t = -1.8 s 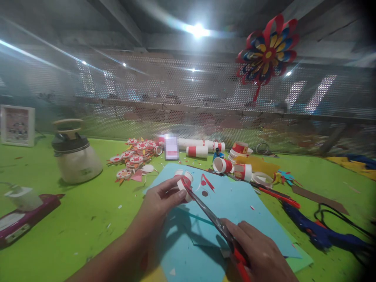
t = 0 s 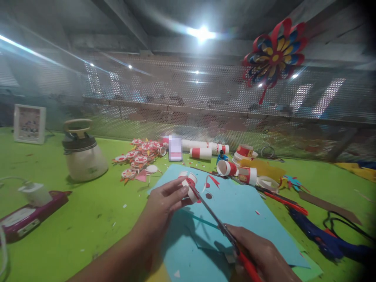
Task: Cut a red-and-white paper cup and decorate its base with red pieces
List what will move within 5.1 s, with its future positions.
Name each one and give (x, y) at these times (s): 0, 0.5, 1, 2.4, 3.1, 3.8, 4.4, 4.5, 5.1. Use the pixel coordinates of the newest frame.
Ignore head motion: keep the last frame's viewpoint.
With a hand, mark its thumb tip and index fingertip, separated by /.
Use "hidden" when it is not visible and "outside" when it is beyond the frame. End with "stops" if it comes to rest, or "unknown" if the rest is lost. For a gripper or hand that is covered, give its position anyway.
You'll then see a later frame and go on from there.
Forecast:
left hand: (190, 186)/(191, 178) (191, 187)/(193, 179) (191, 187)/(192, 179) (192, 188)/(191, 177) (192, 189)/(193, 181) (194, 189)/(193, 181) (194, 192)/(190, 180) stops
right hand: (230, 261)/(212, 236) (230, 255)/(217, 241) (231, 251)/(219, 243) (236, 255)/(220, 243) (234, 254)/(218, 242) (232, 255)/(218, 243) (232, 253)/(218, 238) (232, 253)/(218, 239) (231, 254)/(219, 244)

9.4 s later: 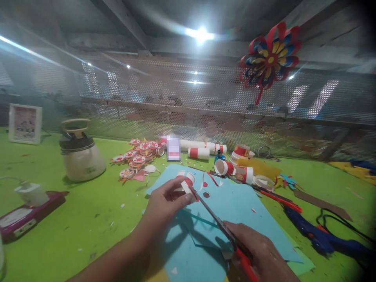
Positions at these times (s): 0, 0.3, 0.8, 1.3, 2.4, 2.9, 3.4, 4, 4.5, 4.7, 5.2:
red-handled scissors: (225, 230) (224, 230) (224, 232) (225, 231) (225, 229) (226, 231) (226, 229) (226, 231) (234, 227) (239, 222) (236, 224)
left hand: (196, 194)/(191, 179) (195, 195)/(191, 181) (198, 193)/(196, 182) (190, 187)/(189, 178) (192, 192)/(189, 179) (193, 194)/(190, 182) (192, 193)/(189, 180) (195, 196)/(190, 181) (194, 194)/(190, 182) (185, 187)/(187, 178) (185, 185)/(190, 184)
right hand: (228, 252)/(217, 239) (229, 253)/(216, 238) (229, 250)/(214, 241) (231, 250)/(218, 240) (232, 252)/(215, 228) (231, 249)/(218, 228) (233, 249)/(216, 226) (231, 247)/(217, 225) (234, 240)/(221, 219) (241, 233)/(224, 213) (237, 227)/(224, 216)

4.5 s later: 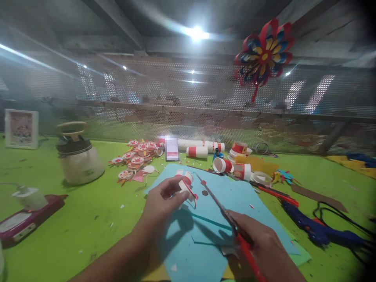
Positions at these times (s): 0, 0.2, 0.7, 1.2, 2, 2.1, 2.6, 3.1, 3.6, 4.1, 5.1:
red-handled scissors: (231, 223) (237, 218) (234, 219) (230, 221) (234, 212) (234, 213) (235, 212) (233, 212) (233, 215) (231, 212) (236, 212)
paper cup base: (186, 188) (186, 188) (182, 190) (178, 187) (182, 191) (184, 195) (186, 201) (186, 206) (188, 211) (185, 192) (191, 191)
thin red-and-white paper trimming: (194, 199) (194, 199) (195, 201) (196, 203) (196, 203) (195, 205) (195, 209) (195, 211) (199, 217) (195, 209) (200, 212)
left hand: (191, 192)/(187, 180) (182, 185)/(184, 177) (182, 184)/(188, 183) (181, 185)/(186, 186) (184, 185)/(194, 192) (186, 189)/(195, 194) (190, 200)/(198, 196) (192, 207)/(201, 202) (192, 223)/(204, 208) (184, 199)/(194, 189) (201, 218)/(203, 191)
right hand: (232, 236)/(219, 216) (239, 229)/(222, 210) (235, 223)/(222, 213) (224, 216)/(223, 209) (227, 208)/(227, 199) (226, 208)/(227, 201) (227, 205)/(228, 197) (224, 207)/(225, 201) (224, 210)/(224, 202) (224, 208)/(225, 200) (226, 205)/(226, 198)

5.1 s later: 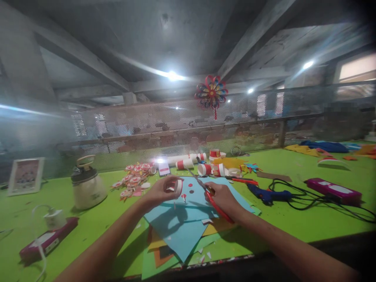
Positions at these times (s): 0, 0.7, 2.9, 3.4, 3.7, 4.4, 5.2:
red-handled scissors: (210, 194) (215, 193) (226, 207) (235, 197) stops
paper cup base: (177, 187) (176, 184) (181, 217) stops
cut red-and-white paper cup body: hidden hidden (166, 182) (161, 186) (161, 186) (153, 180) (152, 188)
left hand: (180, 195)/(182, 181) (174, 181)/(179, 179) (173, 190)/(172, 183) (182, 198)/(186, 188) (175, 197)/(175, 189) (162, 180)/(162, 179) (186, 190)/(187, 189)
right hand: (204, 192)/(204, 188) (208, 192)/(207, 187) (206, 191)/(206, 185) (190, 194)/(189, 190) unknown

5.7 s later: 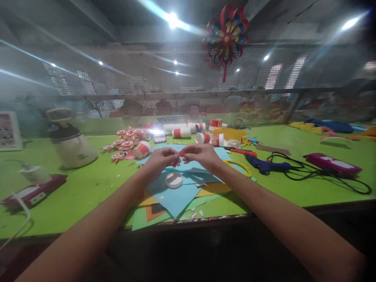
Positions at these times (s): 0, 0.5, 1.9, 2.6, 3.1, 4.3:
left hand: (182, 157)/(179, 158) (180, 160)/(178, 159) (181, 159)/(179, 161) (182, 158)/(179, 161) (181, 155)/(179, 157) (185, 161)/(182, 166)
right hand: (183, 152)/(181, 151) (183, 154)/(181, 153) (182, 156)/(182, 161) (183, 154)/(182, 158) (184, 153)/(184, 157) (194, 145)/(194, 148)

